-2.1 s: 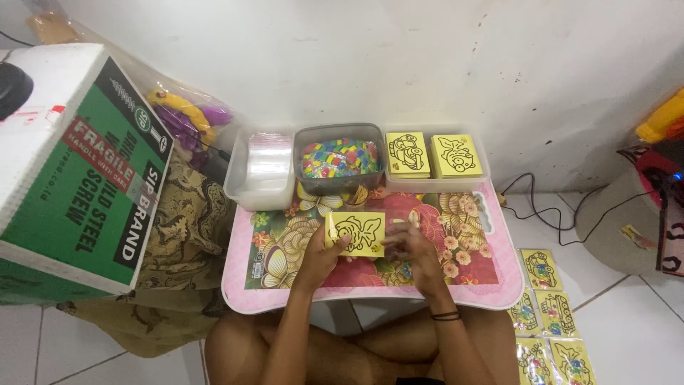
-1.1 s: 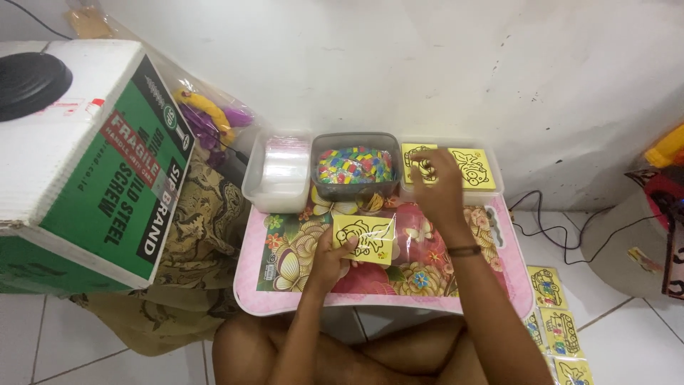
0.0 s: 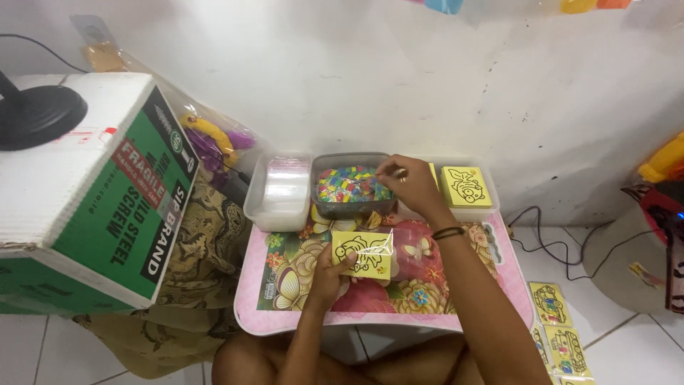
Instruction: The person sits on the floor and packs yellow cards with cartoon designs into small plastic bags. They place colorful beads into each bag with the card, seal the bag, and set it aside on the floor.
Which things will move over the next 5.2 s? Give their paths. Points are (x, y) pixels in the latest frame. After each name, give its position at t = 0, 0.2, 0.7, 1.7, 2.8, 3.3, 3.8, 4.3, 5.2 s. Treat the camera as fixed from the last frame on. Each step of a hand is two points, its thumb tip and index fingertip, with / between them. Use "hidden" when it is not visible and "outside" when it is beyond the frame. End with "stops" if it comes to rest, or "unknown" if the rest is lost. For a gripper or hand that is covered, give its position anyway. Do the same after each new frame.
yellow fish card in clear bag: (361, 255) (363, 257) (363, 255) (377, 260) (382, 278) stops
small packet of colorful beads: (381, 180) (403, 193) (424, 251) (389, 250) (385, 265) (379, 262) stops
left hand: (353, 251)/(352, 248) (355, 252)/(353, 249) (355, 252)/(354, 250) (375, 267)/(366, 261) (376, 267)/(364, 288) (374, 266)/(365, 286) (374, 270)/(362, 290) (372, 271)/(364, 289) (369, 271)/(366, 287)
right hand: (379, 182)/(377, 174) (410, 195)/(415, 186) (444, 252)/(444, 245) (407, 254)/(418, 247) (395, 268)/(401, 265) stops

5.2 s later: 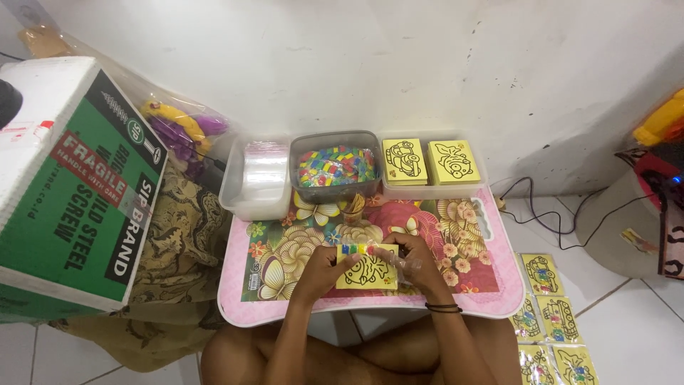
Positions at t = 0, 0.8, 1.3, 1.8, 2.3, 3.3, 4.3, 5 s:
yellow fish card in clear bag: (367, 267) (351, 231) (360, 241) stops
small packet of colorful beads: (357, 249) (328, 234) (345, 245) stops
left hand: (352, 257)/(350, 273) (341, 238)/(330, 227) (356, 251)/(352, 245) (352, 252)/(357, 249) (352, 251)/(355, 247) (351, 252)/(353, 249) (365, 242)/(354, 245) (366, 244)/(355, 245)
right hand: (375, 253)/(381, 253) (399, 233)/(378, 234) (379, 250)/(378, 252) (381, 249)/(378, 251) (382, 251)/(376, 247) (380, 254)/(374, 240) (375, 259)/(372, 243) (372, 260)/(373, 245)

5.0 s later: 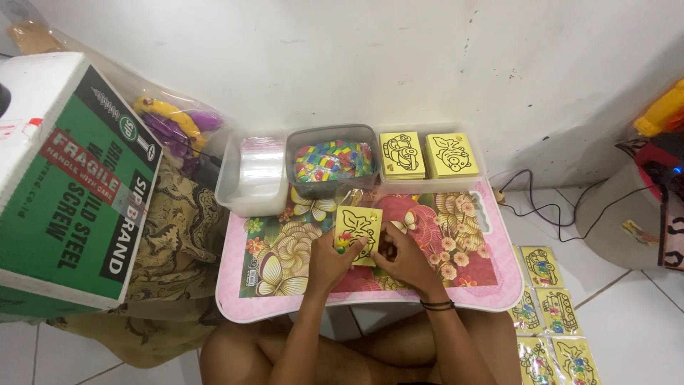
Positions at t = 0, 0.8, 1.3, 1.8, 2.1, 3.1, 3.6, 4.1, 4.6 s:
yellow fish card in clear bag: (358, 235) (359, 235) (362, 243) (369, 253) (368, 253) (373, 256) (373, 258) (374, 254) (367, 249)
small packet of colorful beads: (343, 243) (346, 252) (348, 259) (354, 268) (353, 268) (358, 270) (359, 274) (359, 270) (354, 266)
left hand: (364, 240)/(354, 240) (358, 237)/(346, 259) (345, 234)/(353, 235) (350, 237)/(355, 244) (346, 234)/(355, 245) (347, 238)/(350, 220) (344, 232)/(348, 231) (351, 241)/(346, 218) (348, 237)/(345, 217)
right hand: (371, 255)/(372, 240) (388, 232)/(379, 237) (380, 244)/(381, 245) (388, 244)/(390, 208) (381, 242)/(378, 217) (392, 229)/(386, 234) (390, 230)/(386, 235) (392, 226)/(390, 229) (390, 231)/(385, 210)

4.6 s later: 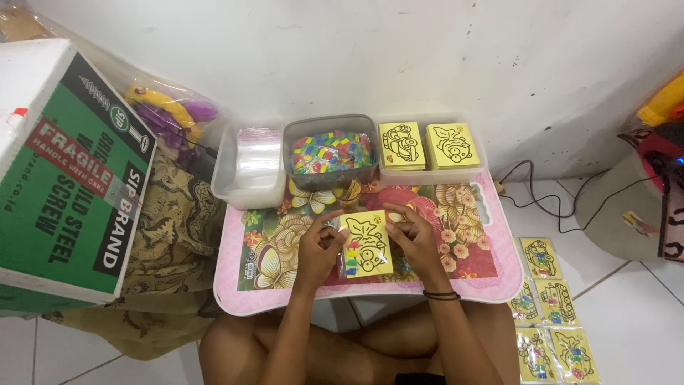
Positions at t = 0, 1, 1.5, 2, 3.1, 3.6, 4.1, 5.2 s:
yellow fish card in clear bag: (366, 244) (362, 240) (364, 241) (365, 241) (395, 224) (607, 250) (610, 341) (577, 336)
small packet of colorful beads: (352, 261) (348, 258) (350, 258) (352, 258) (377, 235) (575, 251) (587, 340) (568, 348)
right hand: (388, 226)/(384, 205) (380, 237)/(383, 201) (378, 235)/(383, 201) (385, 226)/(387, 199) (416, 213)/(414, 219) (638, 255)/(631, 256) (634, 343)/(627, 344) (572, 325)/(590, 319)

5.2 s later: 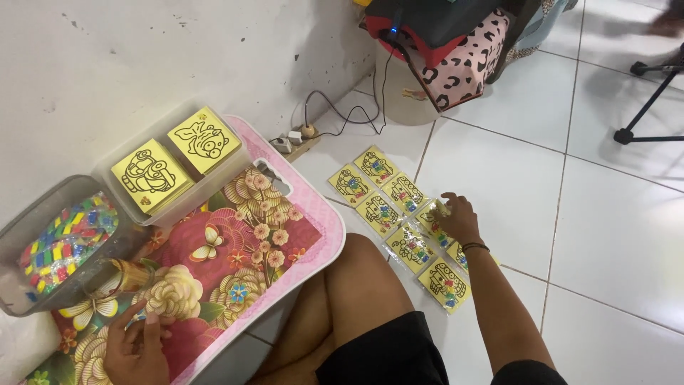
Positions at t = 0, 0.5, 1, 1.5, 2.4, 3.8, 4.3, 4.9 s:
yellow fish card in clear bag: (438, 221) (435, 219) (434, 220) (439, 246) stops
empty clear plastic bag: outside outside outside outside outside outside outside (120, 297)
left hand: (152, 318)/(142, 305) (153, 317)/(143, 305) (154, 319)/(145, 306) (155, 317)/(146, 303) (148, 330)/(141, 311) (4, 354)/(9, 352) outside (95, 319)/(114, 305)
right hand: (433, 214)/(442, 198) (422, 220)/(436, 195) (422, 220)/(436, 196) (431, 202)/(445, 185) (175, 318)/(167, 281) (187, 315)/(180, 275) (183, 318)/(172, 280) (185, 274)/(176, 276)

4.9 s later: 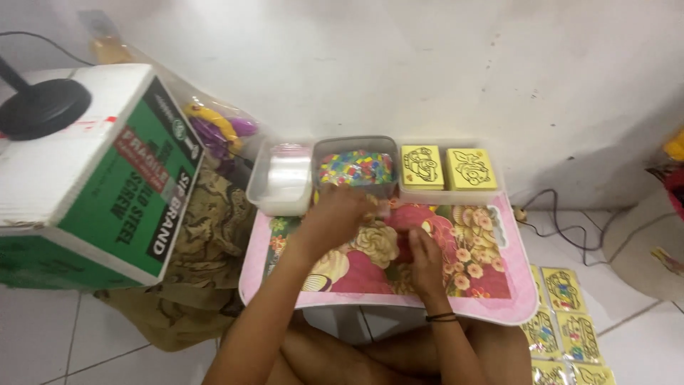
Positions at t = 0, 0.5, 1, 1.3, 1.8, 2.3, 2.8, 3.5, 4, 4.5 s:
empty clear plastic bag: (374, 214) (403, 246) (386, 240) (384, 237) (389, 242) (390, 240) (387, 241) (389, 240) (390, 241) (393, 235)
left hand: (360, 215)/(370, 216) (391, 248)/(392, 254) (357, 247)/(382, 234) (354, 238)/(363, 233) (368, 245)/(371, 242) (362, 243)/(363, 251) (363, 245)/(365, 254) (368, 248)/(367, 260) (368, 244)/(368, 261) (361, 240)/(369, 251)
right hand: (411, 231)/(395, 228) (436, 244)/(440, 210) (427, 238)/(430, 212) (410, 240)/(411, 233) (410, 239)/(411, 233) (420, 233)/(416, 237) (414, 240)/(398, 247) (411, 248)/(395, 262) (419, 243)/(400, 234) (447, 235)/(463, 212)

